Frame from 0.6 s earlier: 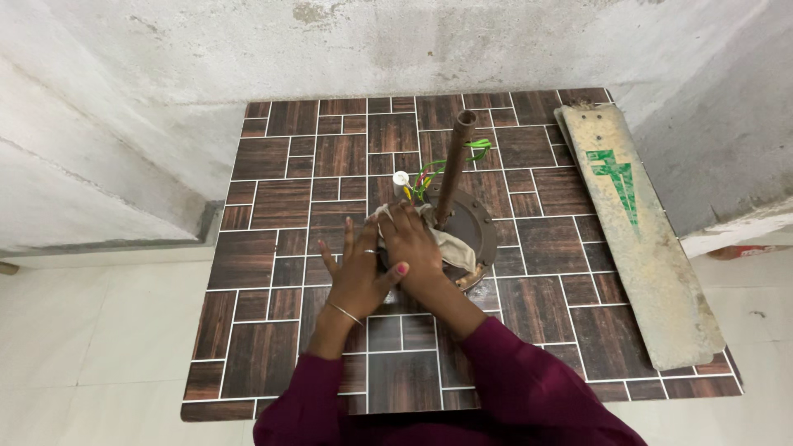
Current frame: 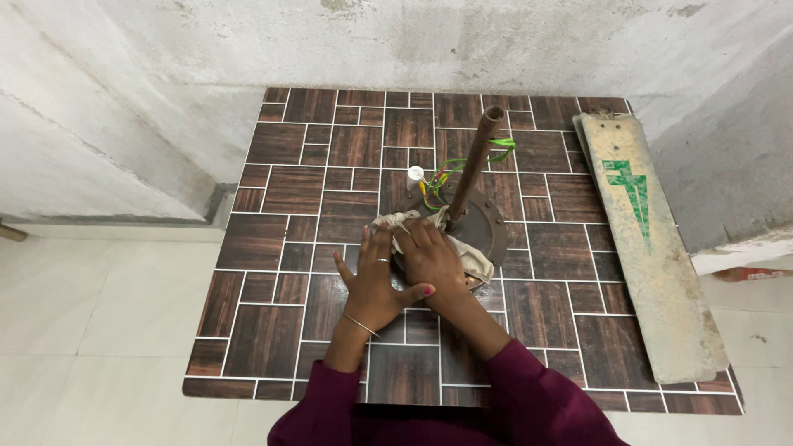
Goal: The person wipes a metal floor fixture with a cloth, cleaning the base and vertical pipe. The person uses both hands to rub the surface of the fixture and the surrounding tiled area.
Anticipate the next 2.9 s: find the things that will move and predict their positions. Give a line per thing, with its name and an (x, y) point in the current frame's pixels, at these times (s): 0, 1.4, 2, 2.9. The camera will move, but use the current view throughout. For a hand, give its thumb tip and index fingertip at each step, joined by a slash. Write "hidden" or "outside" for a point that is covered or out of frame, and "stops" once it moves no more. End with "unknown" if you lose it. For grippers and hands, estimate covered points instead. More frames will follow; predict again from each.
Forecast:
off-white cleaning cloth: (454, 249) (456, 245) (460, 250) (466, 259)
left hand: (435, 294)/(384, 228) (416, 254)/(385, 216) (432, 283)/(387, 243) (435, 276)/(396, 219)
right hand: (405, 252)/(398, 227) (391, 230)/(391, 214) (398, 261)/(396, 238) (407, 244)/(403, 222)

